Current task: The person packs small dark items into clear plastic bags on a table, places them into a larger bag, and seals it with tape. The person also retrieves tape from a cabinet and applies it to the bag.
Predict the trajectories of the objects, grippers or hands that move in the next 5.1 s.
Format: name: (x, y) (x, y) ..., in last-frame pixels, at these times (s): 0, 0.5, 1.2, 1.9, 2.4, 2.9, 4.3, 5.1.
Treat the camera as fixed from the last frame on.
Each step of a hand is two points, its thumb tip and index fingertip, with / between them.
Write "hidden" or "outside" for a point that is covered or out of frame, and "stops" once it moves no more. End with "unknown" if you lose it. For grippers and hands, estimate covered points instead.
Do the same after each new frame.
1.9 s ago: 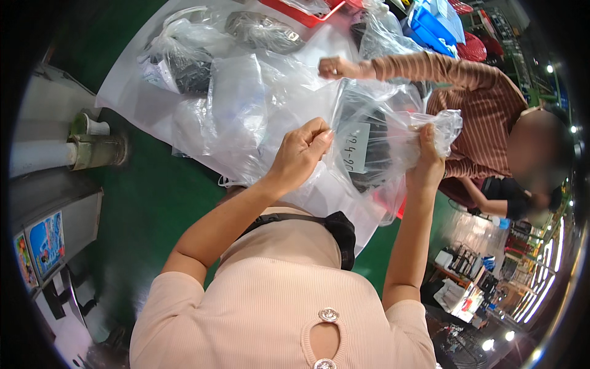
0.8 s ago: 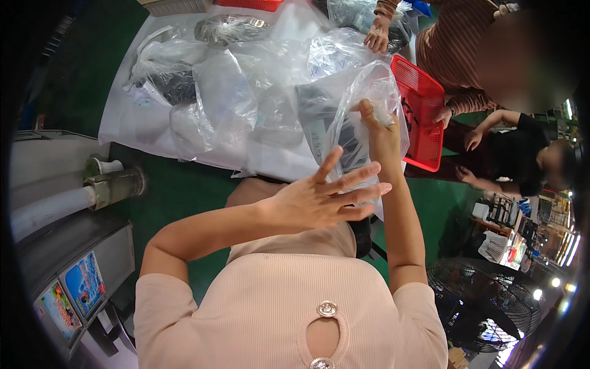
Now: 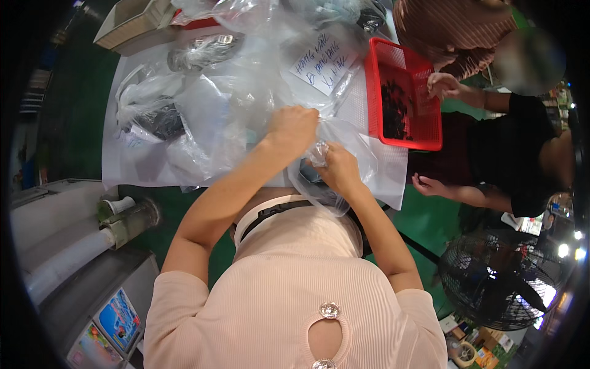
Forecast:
clear plastic bag of small dark items: (332, 171) (319, 163) (287, 97) (276, 1) (253, 14) outside stops
clear plastic bag with white sheet and green tag: (226, 111) (226, 111) (226, 111) (226, 111) (226, 111) (226, 111) (226, 96) (252, 54)
left hand: (312, 125)/(307, 122) (296, 114)/(290, 117) (219, 78)/(219, 88) (260, 6)/(257, 12) (220, 33)/(213, 29) (208, 155)/(201, 141) (189, 148)/(176, 131) (242, 78)/(237, 72)
right hand: (317, 164)/(315, 146) (353, 191)/(357, 197) (404, 98)/(395, 107) outside outside (248, 102)/(255, 92) (218, 118)/(217, 108) (303, 46)/(296, 47)

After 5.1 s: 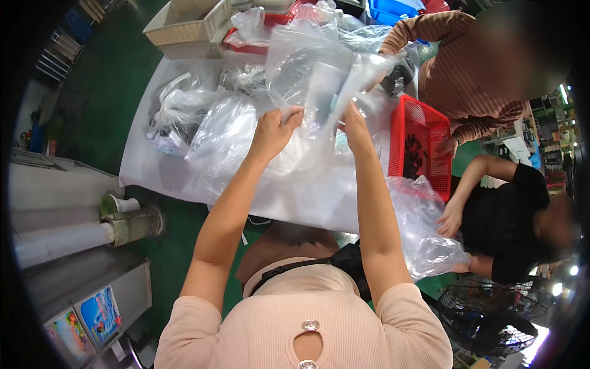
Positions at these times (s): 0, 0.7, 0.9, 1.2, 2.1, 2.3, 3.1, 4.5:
clear plastic bag with white sheet and green tag: (313, 97) (347, 93) (361, 108) (366, 147) (358, 192) (344, 194) (339, 166) hidden
large clear plastic bag with handwritten white sheet: (422, 229) (422, 229) (422, 229) (422, 229) (422, 229) (422, 229) (422, 229) (279, 175)
left hand: (301, 117)/(294, 110) (275, 63)/(281, 64) (309, 66)/(307, 67) (381, 88)/(368, 86) (318, 190)/(339, 180) (308, 187)/(319, 180) (319, 187)/(325, 168) (179, 155)/(169, 149)
right hand: (354, 99)/(345, 97) (419, 115)/(407, 109) (411, 138)/(403, 133) (391, 184)/(385, 178) (426, 192)/(412, 190) (412, 175)/(401, 171) (393, 220)/(392, 206) (374, 227)/(371, 219)

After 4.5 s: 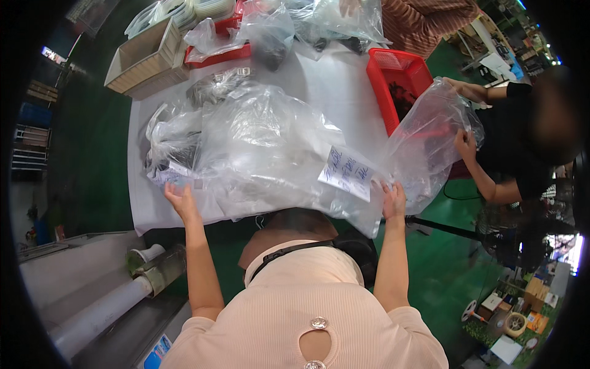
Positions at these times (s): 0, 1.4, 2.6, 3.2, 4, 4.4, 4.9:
large clear plastic bag with handwritten white sheet: (290, 161) (333, 117) (297, 138) (243, 165) (256, 154) (261, 120) (181, 168)
left hand: (187, 180)/(175, 178) (180, 9)/(190, 10) (111, 102)/(116, 97) (149, 188)/(149, 183) (182, 85)/(183, 86) (154, 73)/(149, 61) (162, 272)/(156, 266)
right hand: (395, 182)/(389, 175) (444, 142)/(439, 138) (404, 232)/(398, 221) (347, 221)/(338, 212) (356, 174)/(357, 183) (362, 144)/(358, 148) (238, 157)/(230, 138)

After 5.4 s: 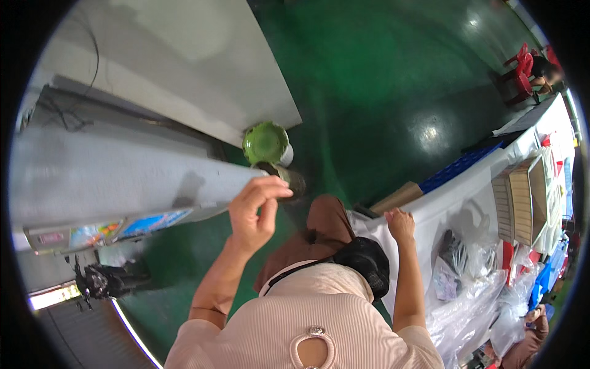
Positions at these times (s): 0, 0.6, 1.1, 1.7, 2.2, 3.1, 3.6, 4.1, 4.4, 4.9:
left hand: (273, 195)/(288, 194) (308, 5)/(315, 1) outside outside outside outside outside outside outside outside
right hand: (388, 215)/(393, 213) (378, 33)/(379, 32) outside outside outside unknown

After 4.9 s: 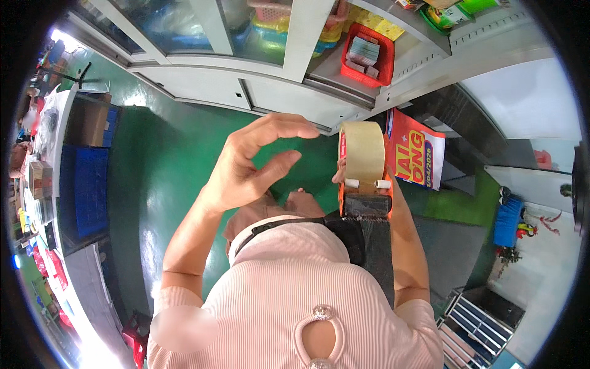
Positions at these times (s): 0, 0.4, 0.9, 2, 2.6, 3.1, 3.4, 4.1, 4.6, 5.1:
orange tape dispenser: (364, 171) (344, 158) (341, 162) (349, 238) (374, 251) (366, 204) (341, 174) (356, 148) hidden hidden
strip of clear tape: hidden hidden hidden (303, 205) (257, 191) (234, 152) (252, 169) (297, 211) (123, 155) (159, 168)
left hand: (292, 161)/(310, 137) (311, 197)/(325, 170) (300, 176)/(319, 164) (279, 205)/(278, 212) (169, 145)/(176, 144) (135, 110)/(143, 105) (295, 199)/(287, 194) (245, 192)/(245, 188) (113, 167)/(108, 173) (141, 189)/(137, 194)
right hand: (349, 196)/(343, 154) (345, 187)/(336, 155) (340, 200)/(342, 169) (356, 289)/(362, 237) (382, 297)/(380, 246) (364, 229)/(377, 213) (334, 188)/(349, 178) (344, 152)/(362, 139) unknown

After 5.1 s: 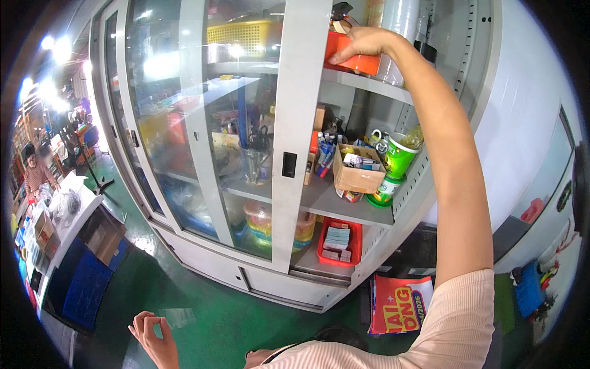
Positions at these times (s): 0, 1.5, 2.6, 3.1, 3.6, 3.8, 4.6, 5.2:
sliding glass cabinet door: (230, 138) hidden (195, 201) hidden hidden hidden hidden hidden
strip of clear tape: (178, 317) (174, 301) (139, 295) (86, 223) (85, 171) (88, 158) (88, 152) hidden
left hand: (161, 324)/(158, 326) (159, 305)/(156, 305) (121, 289)/(118, 289) (86, 215)/(84, 213) (85, 172)/(83, 170) (88, 160)/(87, 159) (87, 153)/(86, 153) (78, 161)/(77, 162)

